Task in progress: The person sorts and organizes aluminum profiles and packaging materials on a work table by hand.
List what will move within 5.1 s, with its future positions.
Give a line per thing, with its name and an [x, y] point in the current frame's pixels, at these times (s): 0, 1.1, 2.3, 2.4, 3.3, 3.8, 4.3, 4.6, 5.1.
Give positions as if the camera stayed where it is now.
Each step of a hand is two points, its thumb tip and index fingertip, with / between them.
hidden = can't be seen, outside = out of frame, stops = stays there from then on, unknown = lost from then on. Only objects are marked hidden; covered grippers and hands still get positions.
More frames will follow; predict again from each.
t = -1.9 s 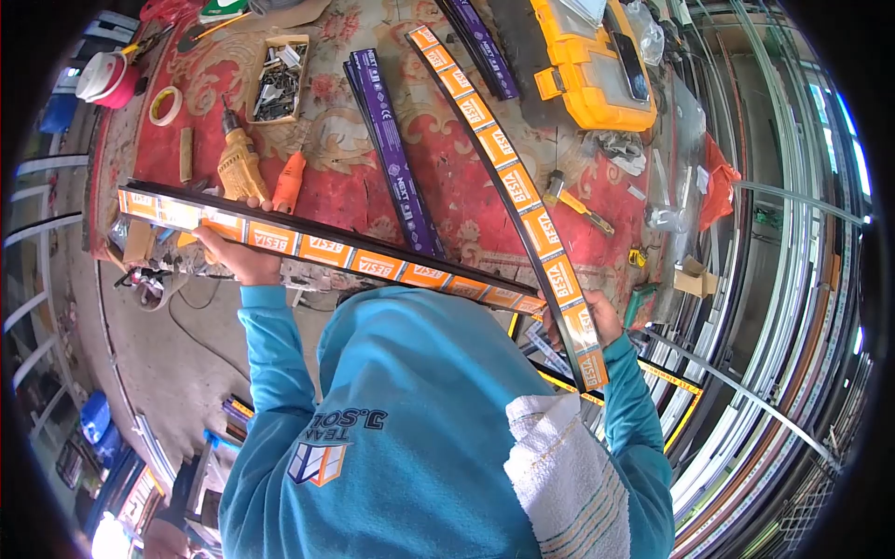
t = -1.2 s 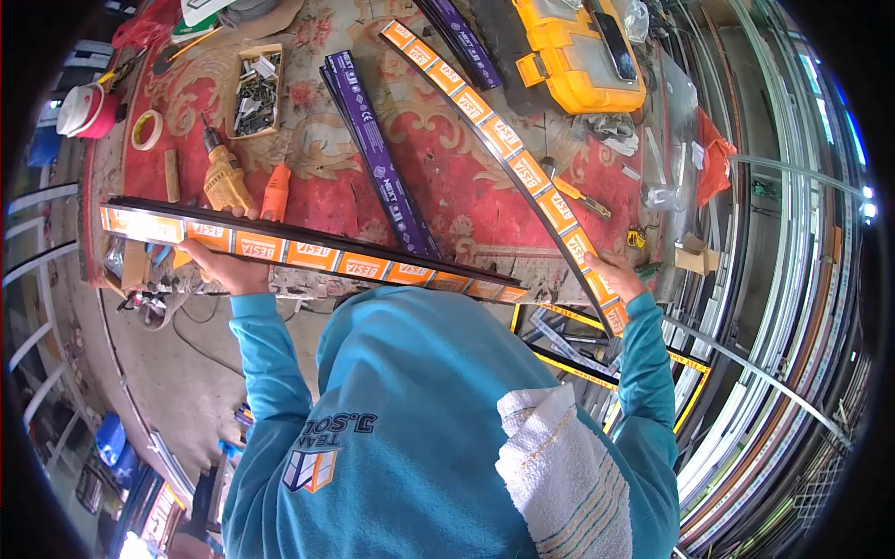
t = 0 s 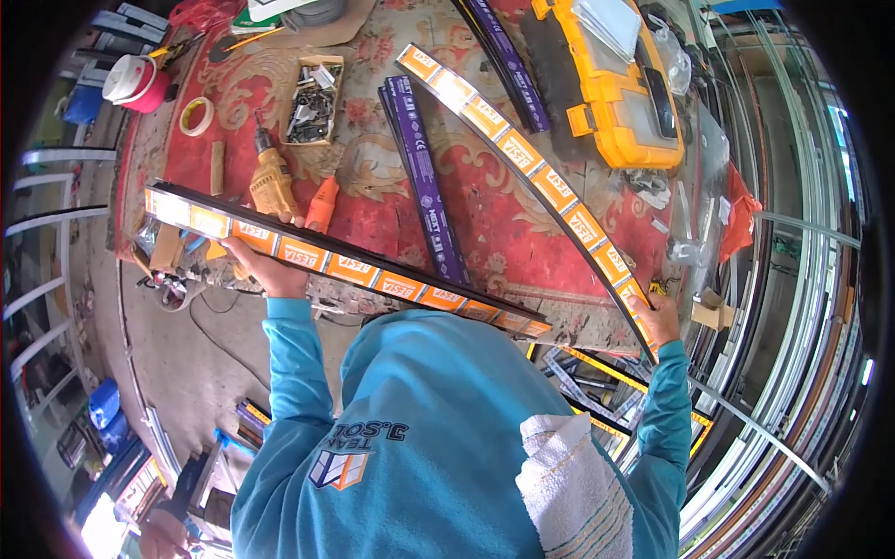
long black profile with orange BESTA film: [347, 266] [345, 231] [337, 210] [316, 177] [320, 159] stops
long black profile with orange BESTA film: [548, 186] [555, 193] [530, 150] [527, 147] [423, 204] [416, 199] [370, 219] [353, 252] [344, 262]
left hand: [221, 245]/[267, 211] [223, 262]/[247, 220] [223, 213]/[251, 170] [233, 198]/[270, 157] [370, 206]/[413, 191] [344, 191]/[380, 179] [247, 220]/[318, 163] [269, 227]/[274, 220] [236, 236]/[256, 209]
right hand: [632, 298]/[638, 314] [637, 309]/[647, 324] [638, 317]/[651, 330] [637, 319]/[650, 333] [596, 335]/[595, 330] [582, 326]/[582, 326] [601, 299]/[616, 286] [593, 292]/[611, 265] [591, 281]/[620, 250]

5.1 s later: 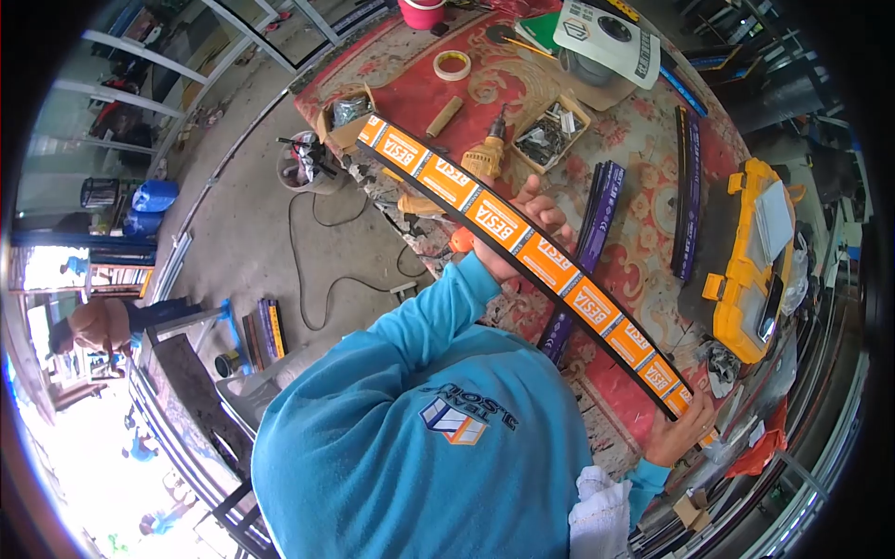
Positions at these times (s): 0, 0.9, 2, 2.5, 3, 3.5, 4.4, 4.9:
long black profile with orange BESTA film: [545, 263] [574, 291] [588, 293] [588, 291] [575, 272] [530, 238] [517, 213] [537, 208]
left hand: [489, 178]/[537, 177] [489, 191]/[511, 185] [464, 191]/[475, 182] [475, 201]/[484, 182] [475, 175]/[507, 170] [483, 186]/[521, 189] [489, 179]/[521, 187] [493, 176]/[539, 183]
right hand: [667, 398]/[700, 385] [668, 403]/[702, 379] [675, 386]/[704, 350] [673, 381]/[709, 347] [644, 382]/[676, 359] [610, 382]/[631, 382] [570, 364]/[604, 327] [573, 361]/[608, 331]

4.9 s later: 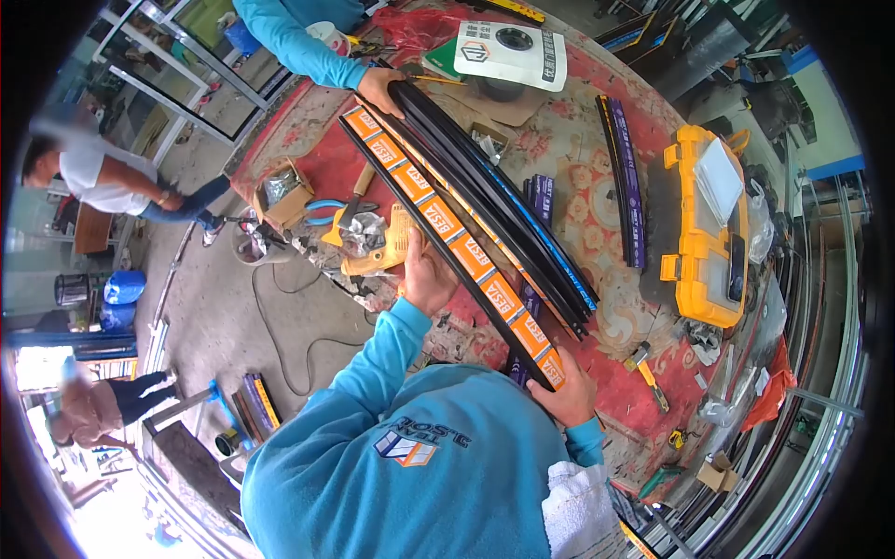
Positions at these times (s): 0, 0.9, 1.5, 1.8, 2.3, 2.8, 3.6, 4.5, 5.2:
long black profile with orange BESTA film: [471, 214] [471, 214] [471, 214] [471, 214] [471, 214] [471, 214] [471, 214] [479, 224] [462, 236]
long black profile with orange BESTA film: [461, 249] [459, 259] [474, 238] [469, 230] [481, 215] [486, 212] [502, 247] [534, 267] [542, 269]
left hand: [412, 229]/[460, 222] [417, 239]/[456, 228] [426, 210]/[471, 204] [421, 206]/[468, 197] [451, 212]/[492, 210] [459, 225]/[484, 228] [470, 235]/[492, 245] [478, 244]/[484, 253] [484, 254]/[489, 253]
right hand: [533, 384]/[563, 346] [550, 376]/[575, 333] [570, 365]/[587, 339] [563, 367]/[588, 333] [554, 377]/[576, 346] [566, 357]/[588, 329] [584, 366]/[598, 347] [564, 387]/[575, 373] [563, 400]/[570, 389]

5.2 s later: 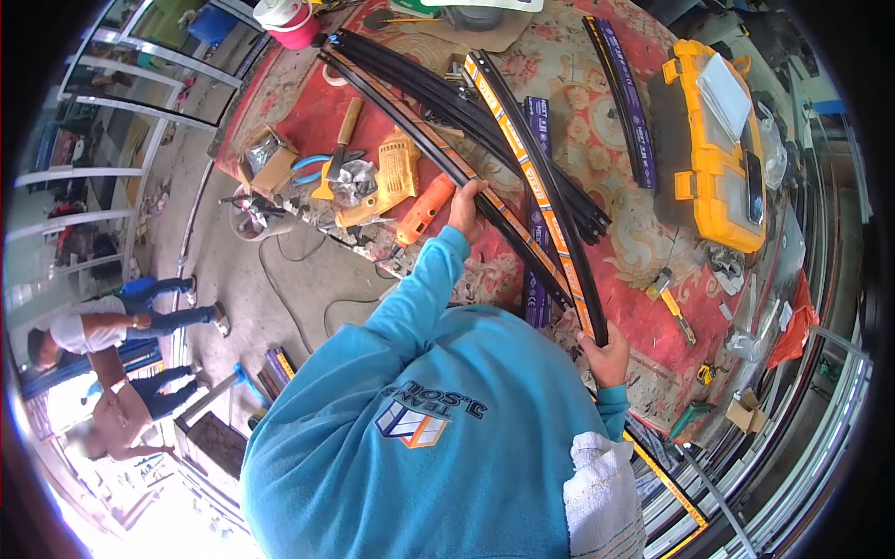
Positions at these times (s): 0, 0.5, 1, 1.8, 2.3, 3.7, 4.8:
long black profile with orange BESTA film: [454, 166] [452, 165] [471, 191] [584, 175] [604, 205] [613, 207] [613, 207]
long black profile with orange BESTA film: [545, 191] [532, 181] [502, 187] [593, 177] [607, 207] [628, 209] [628, 209]
bundle of black profiles with blue film: [475, 123] [475, 123] [475, 123] [475, 123] [475, 123] [454, 133] [438, 147]
left hand: [481, 183]/[487, 182] [463, 176]/[492, 184] [509, 219]/[509, 213] [616, 299]/[611, 279] [577, 319]/[566, 308] [466, 193]/[500, 197] [473, 193]/[474, 197]
right hand: [584, 334]/[591, 320] [580, 313]/[588, 295] [556, 280]/[574, 256] [611, 339]/[635, 322] [623, 328]/[637, 323] [516, 250]/[541, 220] [630, 162]/[656, 146]

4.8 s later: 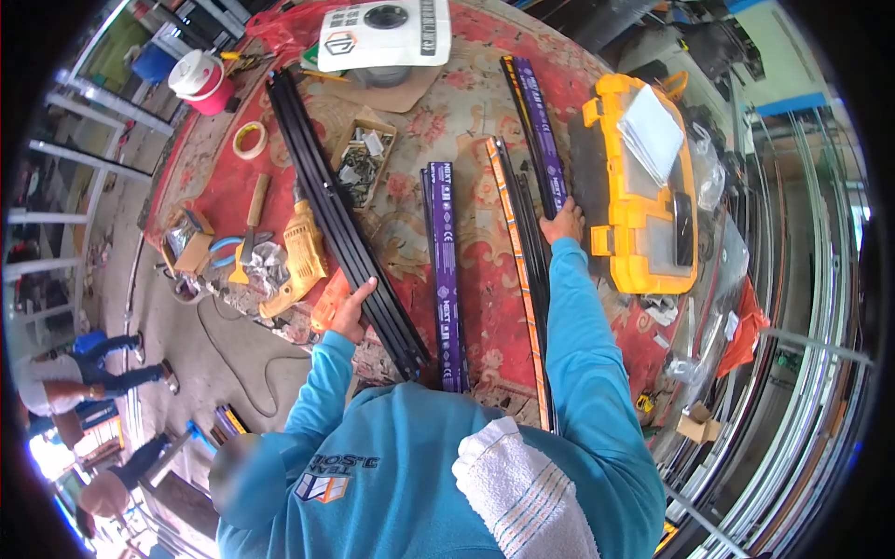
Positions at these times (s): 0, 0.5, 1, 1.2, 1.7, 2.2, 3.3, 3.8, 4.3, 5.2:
bundle of purple and black profiles with a yellow edge: [538, 136] [538, 141] [530, 165] stops
grey plastic chair: hidden hidden [262, 507] [262, 507] [262, 507] [262, 507] [265, 503] [250, 510] [298, 512] [344, 498]
left hand: [372, 279]/[377, 280] [372, 288]/[375, 281] [343, 369]/[353, 363] [368, 441]/[368, 442] [382, 497]/[377, 495] [340, 529]/[356, 526] [272, 522]/[281, 527] [263, 537]/[263, 538] [291, 526]/[296, 526] [302, 513]/[311, 509]
right hand: [544, 217]/[573, 195] [533, 221]/[556, 206] [436, 342]/[430, 321] [397, 374]/[388, 363] [424, 466]/[420, 457] [373, 489]/[388, 486] [215, 514]/[217, 504] [211, 524]/[215, 520] [256, 543]/[258, 537] [242, 507]/[248, 499]

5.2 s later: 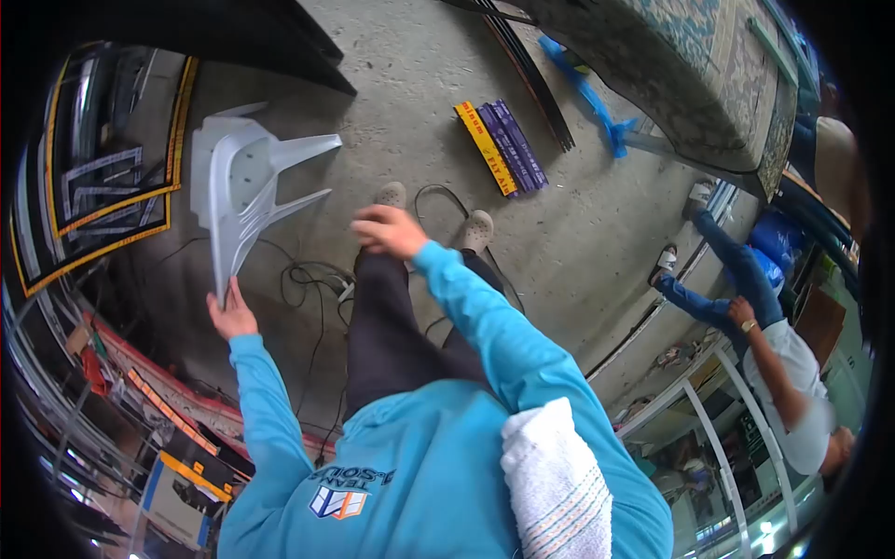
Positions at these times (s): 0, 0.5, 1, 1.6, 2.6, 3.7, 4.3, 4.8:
short profile with yellow FLY Aluminum film: [485, 148] [485, 148] [484, 143] [479, 148] [338, 381] [255, 485] [165, 448] [137, 386]
bunch of short purple profiles: [513, 145] [513, 145] [506, 135] [509, 140] [456, 386] [232, 411] [113, 382] [103, 379]
left hand: [219, 300]/[218, 288] [471, 164]/[453, 162] [498, 146]/[485, 153] [482, 146]/[482, 151] [344, 397]/[344, 391] [250, 487]/[253, 474] [164, 454]/[163, 444] [131, 385]/[132, 378]
right hand: [356, 226]/[356, 218] [518, 192]/[539, 173] [514, 173]/[536, 148] [505, 175]/[533, 156] [491, 388]/[482, 354] [228, 437]/[248, 419] [105, 403]/[118, 380] [99, 391]/[89, 383]

